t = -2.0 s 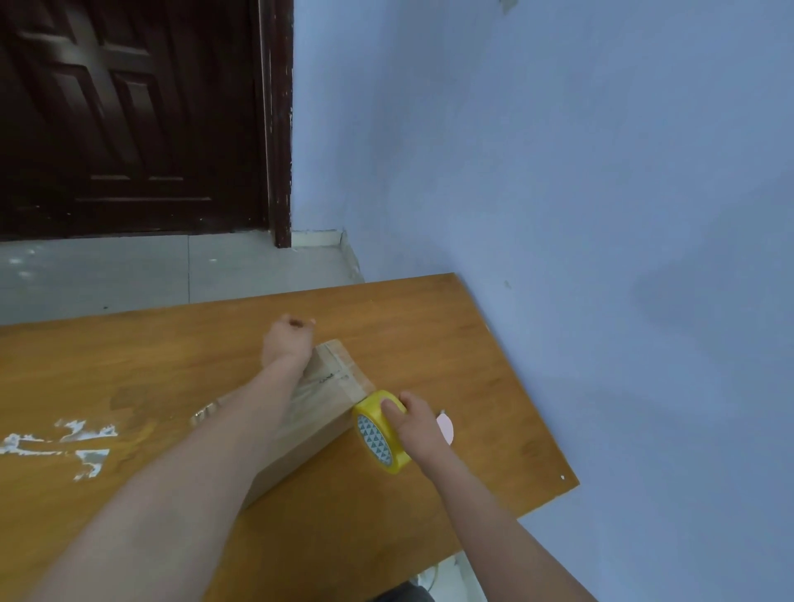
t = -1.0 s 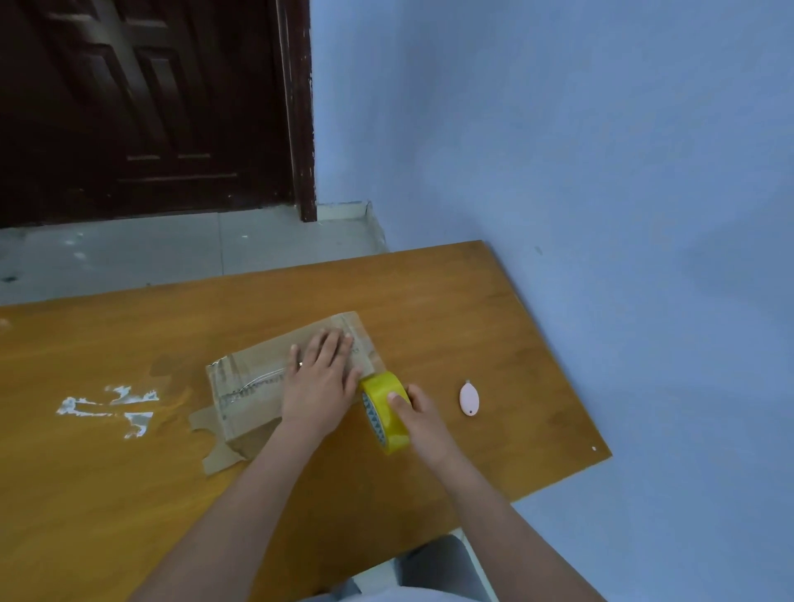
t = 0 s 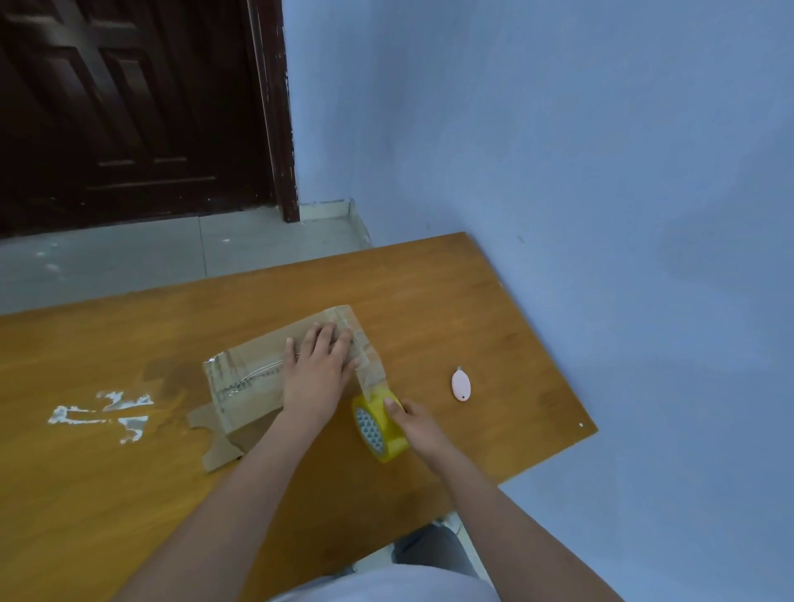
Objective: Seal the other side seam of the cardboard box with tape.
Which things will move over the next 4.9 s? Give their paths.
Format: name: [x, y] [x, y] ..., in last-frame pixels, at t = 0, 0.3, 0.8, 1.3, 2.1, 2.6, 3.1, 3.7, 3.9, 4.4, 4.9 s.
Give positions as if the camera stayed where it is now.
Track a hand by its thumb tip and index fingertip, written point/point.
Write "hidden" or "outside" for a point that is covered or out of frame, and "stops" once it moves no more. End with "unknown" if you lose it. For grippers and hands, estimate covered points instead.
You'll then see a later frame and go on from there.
small pink oval cutter: [462, 385] [462, 385] [462, 385] [462, 385] [455, 376] [405, 383] [393, 380] [400, 377] [429, 377] [431, 397] [437, 404]
left hand: [354, 356]/[347, 328] [346, 380]/[353, 358] [339, 382]/[350, 358] [382, 388]/[356, 339] [394, 410]/[354, 339] [394, 409]/[353, 338] [391, 411]/[352, 338] [393, 409]/[352, 339] [395, 408]/[353, 337] [395, 410]/[353, 338] [383, 379]/[356, 335]
right hand: [383, 396]/[381, 400] [390, 417]/[383, 426] [382, 408]/[395, 433] [383, 393]/[379, 422] [446, 382]/[469, 376] [391, 389]/[392, 377] [379, 387]/[385, 371] [386, 377]/[395, 368] [419, 374]/[429, 370] [415, 395]/[429, 373] [377, 403]/[373, 400]

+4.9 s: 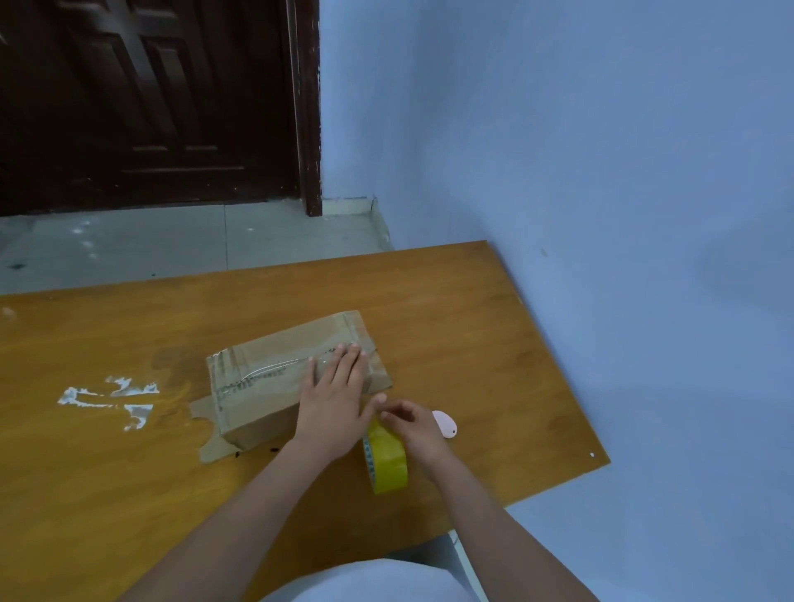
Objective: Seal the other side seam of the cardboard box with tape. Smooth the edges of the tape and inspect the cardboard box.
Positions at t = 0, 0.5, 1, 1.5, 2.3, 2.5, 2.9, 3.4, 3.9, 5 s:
yellow tape roll: [385, 456] [386, 461] [476, 372] [466, 368] stops
left hand: [386, 391]/[362, 344] [357, 390]/[354, 356] [345, 405]/[351, 363] [356, 411]/[352, 366] [338, 327]/[314, 300] [338, 336]/[311, 307] [337, 338]/[313, 313] [337, 341]/[313, 316] [338, 340]/[313, 318] [342, 334]/[313, 317]
right hand: [378, 414]/[375, 411] [393, 430]/[389, 428] [481, 351]/[475, 352] [446, 375]/[429, 364] [379, 323]/[373, 303] [368, 333]/[360, 322] [352, 339]/[351, 330] [362, 355]/[359, 340] [368, 361]/[359, 355] [345, 315]/[339, 316]

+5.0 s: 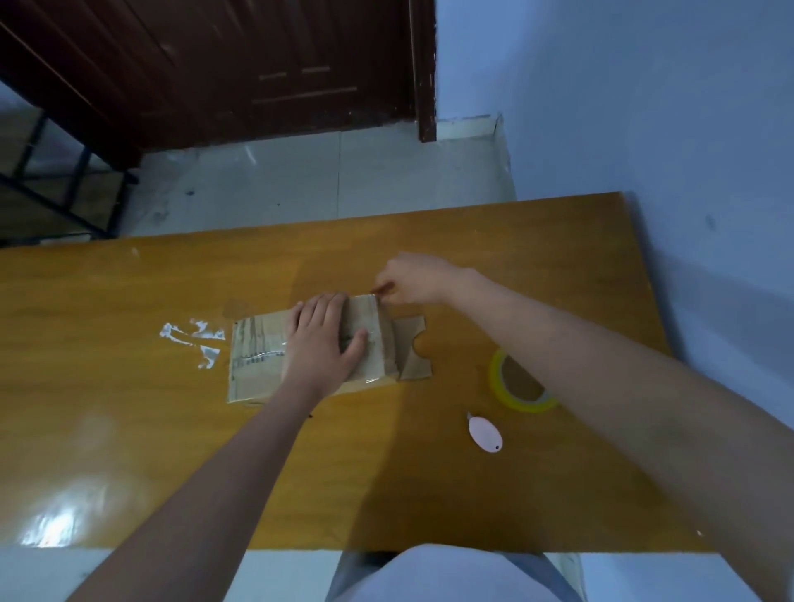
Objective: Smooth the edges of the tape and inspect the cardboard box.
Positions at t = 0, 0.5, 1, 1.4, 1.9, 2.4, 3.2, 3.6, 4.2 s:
right hand: [379, 297]/[377, 295] [382, 295]/[398, 298] [386, 309]/[398, 320] [396, 356]/[387, 334] [371, 379]/[381, 341] [379, 390]/[389, 354] [390, 382]/[390, 340] [395, 380]/[400, 372] [385, 371]/[398, 351]

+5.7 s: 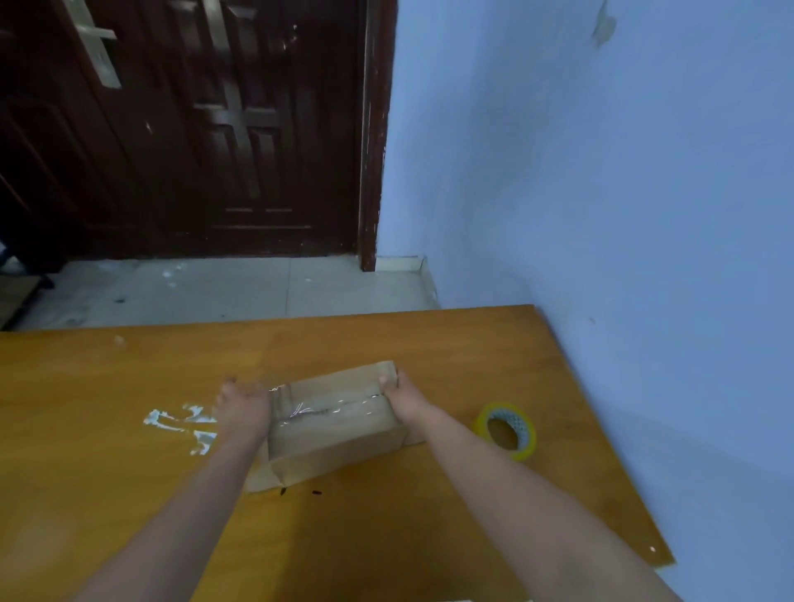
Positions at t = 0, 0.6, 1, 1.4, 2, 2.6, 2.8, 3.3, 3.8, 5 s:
cardboard box: [336, 422] [329, 362] [343, 344] [349, 384] [346, 383] [341, 373] [343, 375] [346, 371] [346, 375] [356, 380]
left hand: [258, 384]/[235, 382] [269, 341]/[263, 347] [284, 377]/[274, 343] [257, 409]/[260, 385] [331, 388]/[335, 358] [344, 428]/[357, 388] [343, 453]/[360, 399] [324, 365]/[318, 339] [324, 355]/[309, 359] [332, 373]/[314, 346]
right hand: [379, 376]/[383, 377] [400, 323]/[390, 339] [425, 322]/[399, 327] [450, 363]/[425, 371] [365, 359]/[362, 369] [345, 344]/[340, 323] [339, 347]/[343, 322] [387, 297]/[386, 292] [391, 339]/[391, 352] [398, 376]/[397, 350]

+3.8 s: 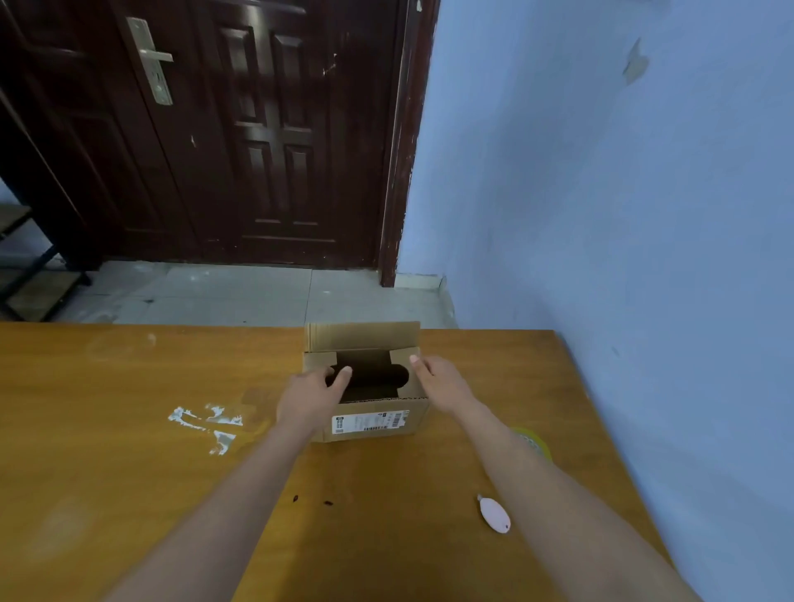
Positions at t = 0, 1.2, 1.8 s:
cardboard box: [366, 387] [374, 393] [416, 393]
left hand: [347, 365]/[331, 369] [352, 384]/[335, 356] [409, 407]/[400, 370]
right hand: [412, 355]/[411, 367] [416, 392]/[416, 366] [453, 398]/[452, 368]

